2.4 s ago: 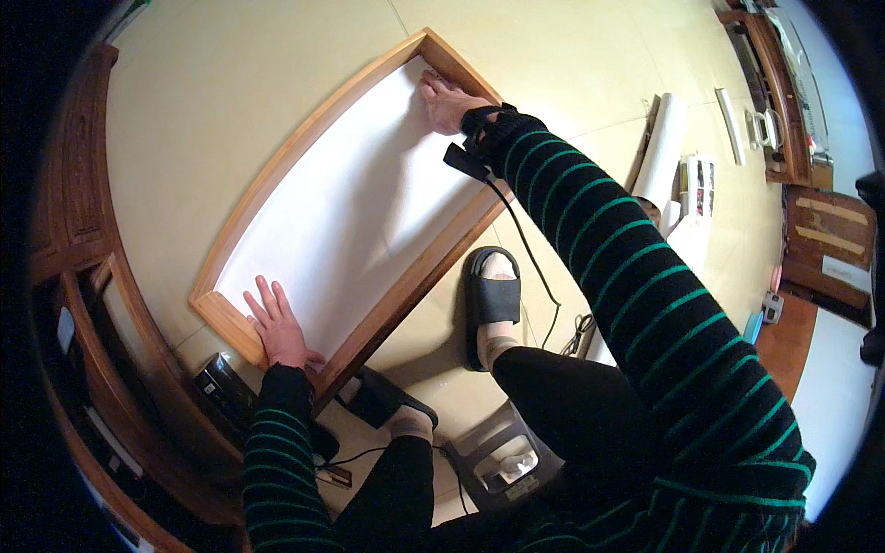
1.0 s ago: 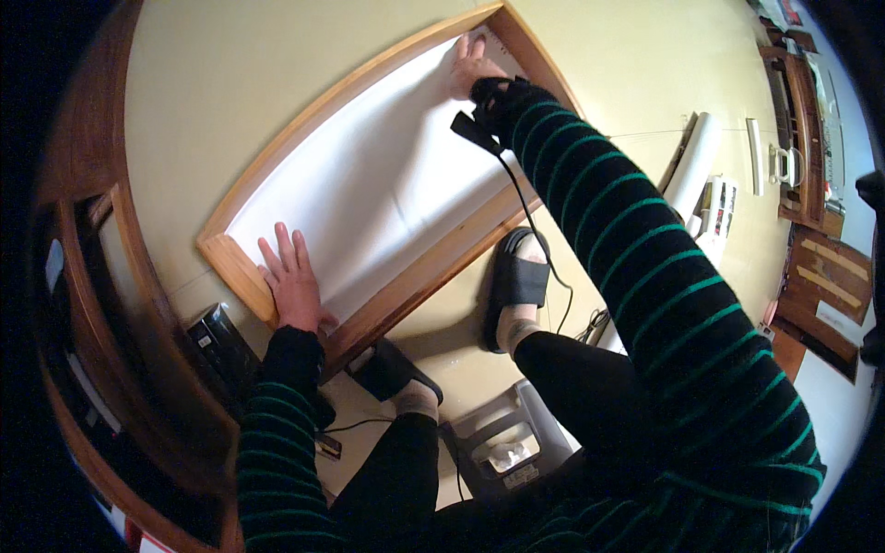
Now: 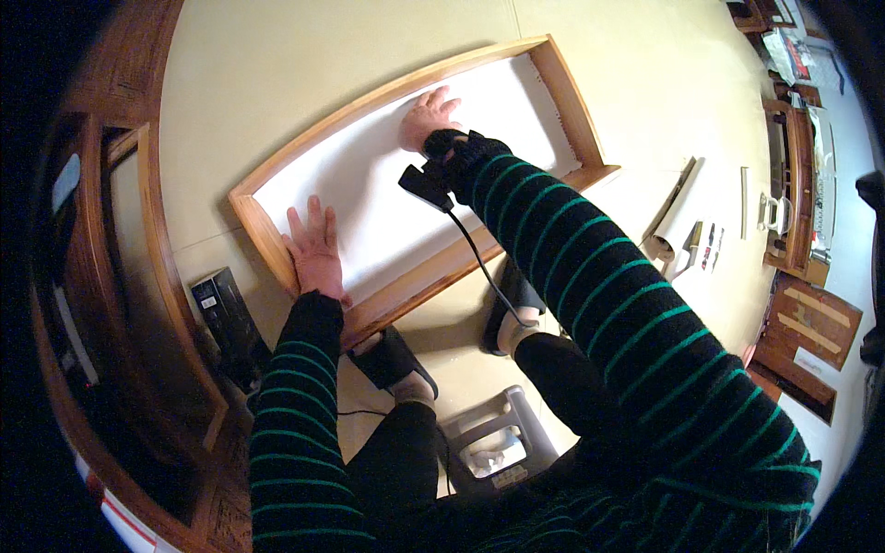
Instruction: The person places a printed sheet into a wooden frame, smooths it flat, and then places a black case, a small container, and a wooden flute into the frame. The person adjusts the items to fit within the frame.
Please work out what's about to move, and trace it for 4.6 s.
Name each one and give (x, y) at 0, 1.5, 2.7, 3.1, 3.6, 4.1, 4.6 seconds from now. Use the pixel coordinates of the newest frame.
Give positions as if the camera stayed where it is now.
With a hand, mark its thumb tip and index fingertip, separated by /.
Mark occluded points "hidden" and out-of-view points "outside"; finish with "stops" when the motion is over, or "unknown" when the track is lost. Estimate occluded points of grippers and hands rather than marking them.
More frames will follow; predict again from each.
left hand: (337, 300)/(326, 208) (328, 242)/(336, 204) (340, 235)/(334, 211) (342, 247)/(338, 227) (360, 252)/(338, 227) (333, 277)/(326, 201) (322, 268)/(318, 203)
right hand: (407, 121)/(430, 92) (352, 167)/(360, 132) (311, 200)/(306, 160) (298, 216)/(286, 186) (274, 207)/(272, 191) (347, 166)/(325, 145) (486, 93)/(476, 64)

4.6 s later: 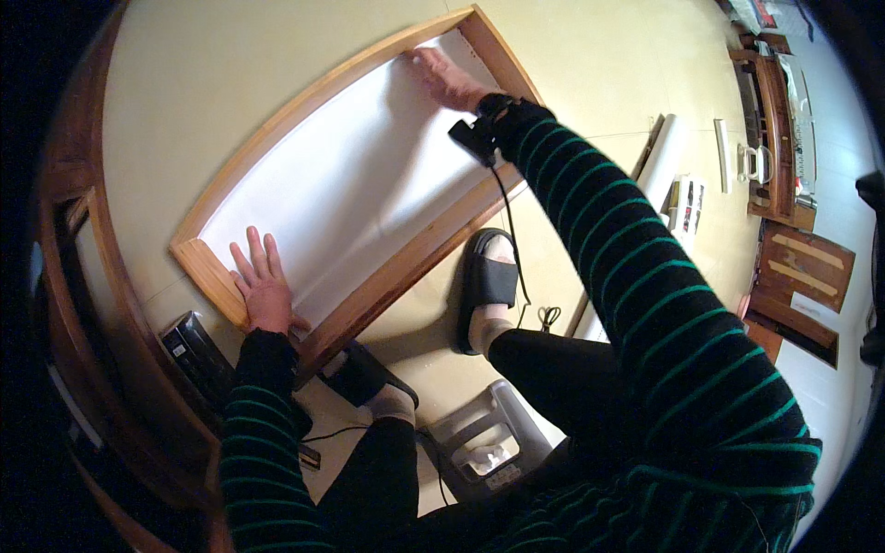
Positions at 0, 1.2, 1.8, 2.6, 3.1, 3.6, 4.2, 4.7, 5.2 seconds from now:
left hand: (283, 293)/(262, 231) (282, 304)/(259, 230) (276, 291)/(267, 235) (288, 301)/(261, 228) (294, 309)/(265, 227) (306, 320)/(273, 231) (294, 247)/(275, 219) (272, 249)/(267, 219) (260, 254)/(236, 228)
right hand: (418, 81)/(403, 52) (484, 112)/(487, 113) (516, 152)/(509, 145) (446, 71)/(441, 54) (401, 89)/(410, 67) (315, 140)/(347, 97) (242, 239)/(249, 183) (224, 233)/(225, 224) (232, 253)/(219, 235)

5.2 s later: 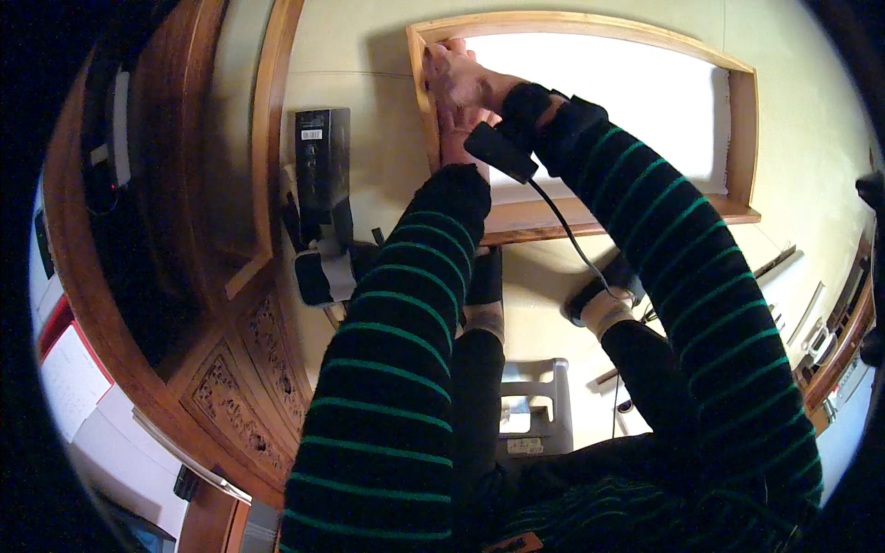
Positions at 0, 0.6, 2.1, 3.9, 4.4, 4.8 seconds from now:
black cardboard product box: (324, 173) (324, 173) (318, 165) (621, 144) (623, 138) (615, 151)
small flat black piece: hidden hidden hidden hidden (356, 210) (400, 209)
left hand: (482, 106)/(469, 69) (480, 126)/(468, 95) (317, 204)/(284, 188) (375, 231)/(357, 225) (360, 217)/(351, 214) (556, 234)/(576, 226)
right hand: (421, 89)/(419, 65) (412, 79)/(412, 60) (580, 179)/(560, 132) (602, 178)/(648, 102) (595, 181)/(656, 97) (593, 188)/(645, 106)

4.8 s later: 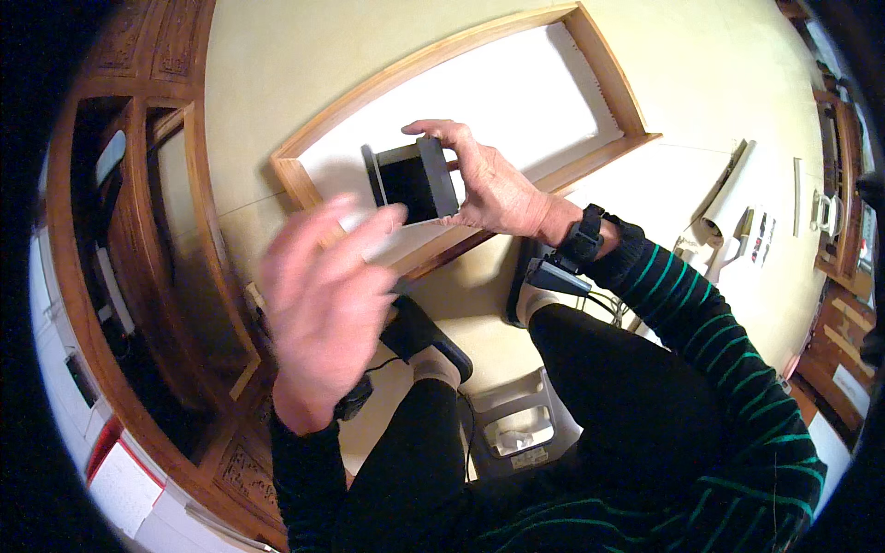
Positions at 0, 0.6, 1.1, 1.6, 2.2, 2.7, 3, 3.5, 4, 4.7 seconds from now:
black cardboard product box: (412, 182) (440, 196) (409, 195) (380, 192) (372, 213) (372, 217) (372, 216) (371, 156) (356, 160) (358, 169)
small flat black piece: (332, 294) (396, 256) (390, 263) (343, 256) (355, 237) (359, 231) (357, 231) (371, 236) hidden hidden
left hand: (360, 277)/(358, 266) (374, 262)/(375, 257) (375, 267)/(370, 262) (327, 263)/(323, 255) (339, 244)/(328, 241) (345, 240)/(338, 241) (346, 239)/(340, 240) (352, 253)/(345, 249) (341, 188)/(348, 161) (361, 182)/(323, 148)
right hand: (430, 217)/(418, 131) (463, 227)/(459, 165) (436, 222)/(430, 157) (399, 223)/(398, 153) (396, 241)/(386, 177) (394, 240)/(384, 179) (396, 240)/(383, 180) (398, 181)/(386, 121) (376, 183)/(354, 132) (375, 193)/(354, 133)

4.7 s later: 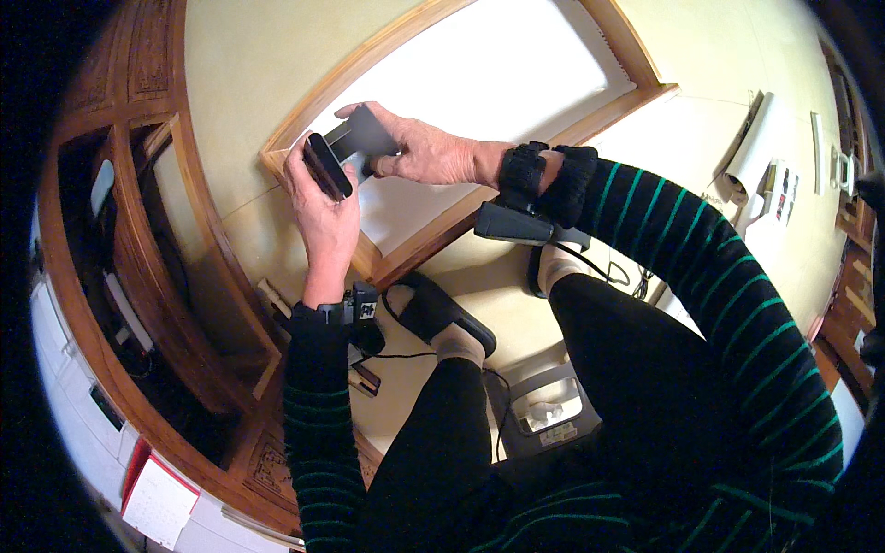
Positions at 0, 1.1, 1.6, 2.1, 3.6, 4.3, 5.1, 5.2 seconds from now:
black cardboard product box: (348, 152) (321, 160) (331, 159) (368, 123) (351, 139) (360, 41) (364, 138) (369, 130)
left hand: (354, 164)/(309, 135) (328, 183)/(287, 137) (312, 209)/(270, 148) (396, 128)/(373, 76) (393, 141)/(370, 100) (241, 256)/(204, 215) (343, 190)/(298, 149) (358, 184)/(318, 138)
right hand: (370, 175)/(339, 115) (334, 185)/(324, 130) (366, 138)/(351, 119) (397, 98)/(382, 92) (380, 151)/(390, 129) (434, 28)/(404, 30) (390, 146)/(390, 129) (387, 160)/(382, 138)

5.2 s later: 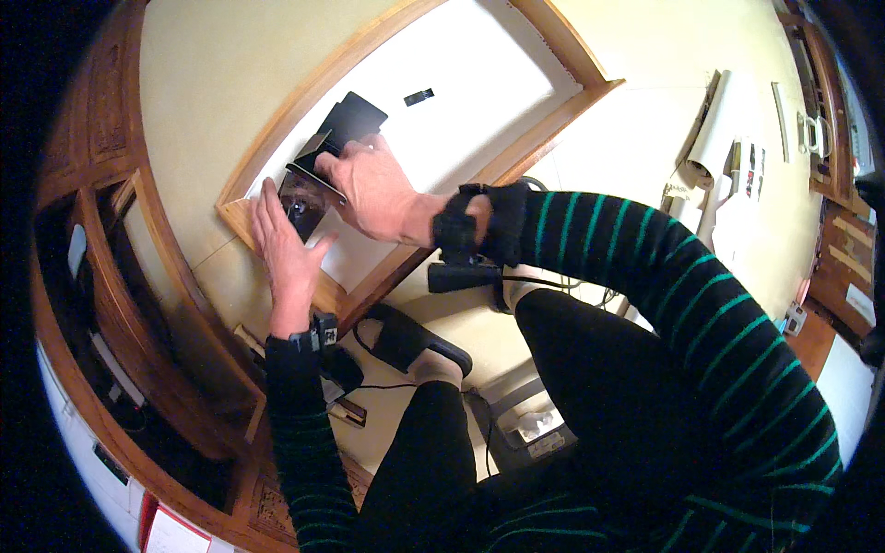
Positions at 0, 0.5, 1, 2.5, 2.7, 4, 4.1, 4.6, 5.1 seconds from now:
black cardboard product box: (315, 173) (325, 164) (295, 153) stops
black case with grey strap: (340, 371) (340, 371) (340, 371) (315, 391) (293, 382) (391, 144) (376, 176) (341, 214) (334, 226)
left hand: (316, 224)/(271, 184) (305, 210)/(272, 169) (286, 200)/(274, 174) (326, 402)/(320, 386) (301, 392)/(284, 384) (282, 297)/(292, 276) (294, 291)/(302, 271) (335, 283)/(323, 265) (278, 324)/(278, 314)
right hand: (338, 199)/(330, 178) (385, 133)/(359, 78) (358, 144)/(318, 143) (420, 152)/(397, 132) (356, 311)/(301, 275) (418, 129)/(412, 135) (397, 157)/(392, 160) (374, 258)/(360, 234) (411, 220)/(409, 218)

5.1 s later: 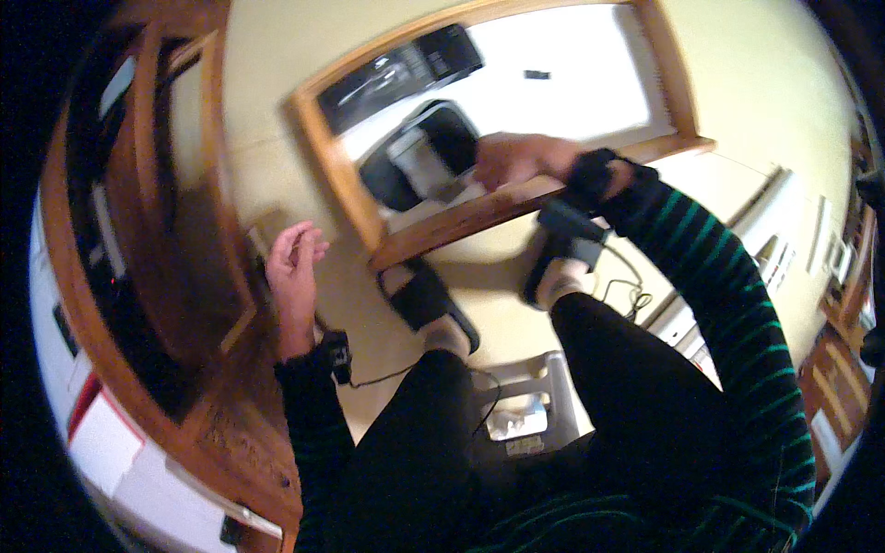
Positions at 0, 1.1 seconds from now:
wooden flute: (270, 270) (300, 304)
left hand: (308, 239)/(310, 229) (319, 312)/(287, 311)
right hand: (483, 187)/(479, 183) (480, 120)/(480, 109)

